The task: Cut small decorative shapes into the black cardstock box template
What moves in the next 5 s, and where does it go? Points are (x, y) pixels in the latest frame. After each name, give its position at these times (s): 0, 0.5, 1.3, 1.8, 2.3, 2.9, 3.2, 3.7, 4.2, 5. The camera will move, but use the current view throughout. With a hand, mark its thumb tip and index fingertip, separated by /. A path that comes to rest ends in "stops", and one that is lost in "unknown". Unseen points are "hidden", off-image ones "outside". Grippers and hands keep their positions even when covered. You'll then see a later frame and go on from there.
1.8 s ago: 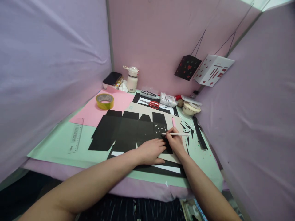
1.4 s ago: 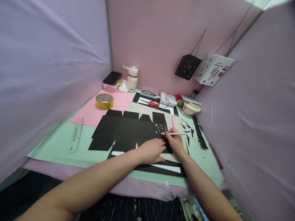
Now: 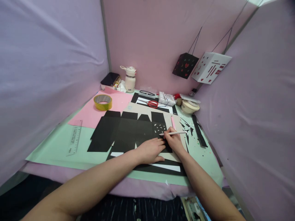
white pen: (173, 133) (173, 133) (173, 133) (174, 134) (174, 134) (174, 134) (174, 134) (174, 133) (180, 139) (172, 150)
left hand: (165, 160)/(166, 149) (165, 160)/(167, 148) (165, 160)/(166, 149) (165, 160)/(167, 148) (165, 160)/(167, 149) (165, 160)/(167, 149) (165, 160)/(167, 149) (165, 160)/(166, 149) (168, 153)/(166, 145) (164, 150)/(163, 151)
right hand: (165, 132)/(167, 136) (165, 132)/(167, 136) (165, 131)/(167, 136) (166, 132)/(169, 136) (166, 132)/(168, 136) (165, 132)/(167, 136) (166, 132)/(168, 136) (167, 132)/(169, 136) (171, 130)/(169, 126) (173, 119)/(173, 116)

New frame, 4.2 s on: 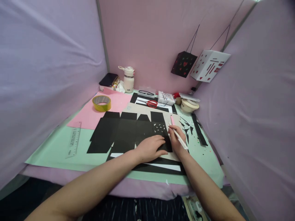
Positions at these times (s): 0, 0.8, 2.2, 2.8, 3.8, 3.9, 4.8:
white pen: (180, 139) (171, 149) (171, 154) (171, 155) stops
pink craft knife: (172, 121) (175, 121) (174, 135) (173, 136) (171, 139) stops
left hand: (167, 153)/(166, 144) (164, 150)/(163, 150) (163, 153)/(162, 153) stops
right hand: (170, 130)/(169, 126) (173, 119)/(173, 116) (166, 134)/(167, 136) (165, 136)/(166, 138) (163, 136)/(164, 138) stops

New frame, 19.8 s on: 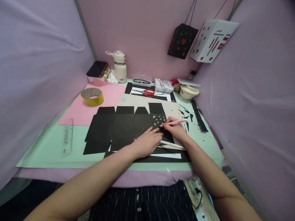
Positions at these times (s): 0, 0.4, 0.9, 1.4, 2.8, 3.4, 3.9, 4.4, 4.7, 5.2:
white pen: (171, 144) (170, 145) (171, 144) (170, 145) (170, 144) (171, 144) (170, 143) (171, 145) (171, 144) (175, 160)
pink craft knife: (173, 123) (174, 123) (175, 123) (175, 123) (174, 125) (175, 126) (175, 125) (175, 125) (175, 125) (182, 127)
left hand: (161, 143)/(161, 143) (160, 143)/(160, 143) (161, 143)/(161, 142) (161, 143)/(162, 142) (161, 143)/(161, 142) (160, 143)/(161, 142) (161, 143)/(162, 141) (161, 143)/(161, 142) (161, 145)/(161, 142) (164, 157)/(162, 152)
right hand: (164, 124)/(167, 126) (165, 125)/(168, 127) (165, 125)/(168, 127) (166, 125)/(168, 127) (163, 124)/(162, 125) (164, 126)/(165, 127) (164, 125)/(165, 127) (164, 125)/(165, 127) (164, 125)/(165, 127) (170, 128)/(170, 129)

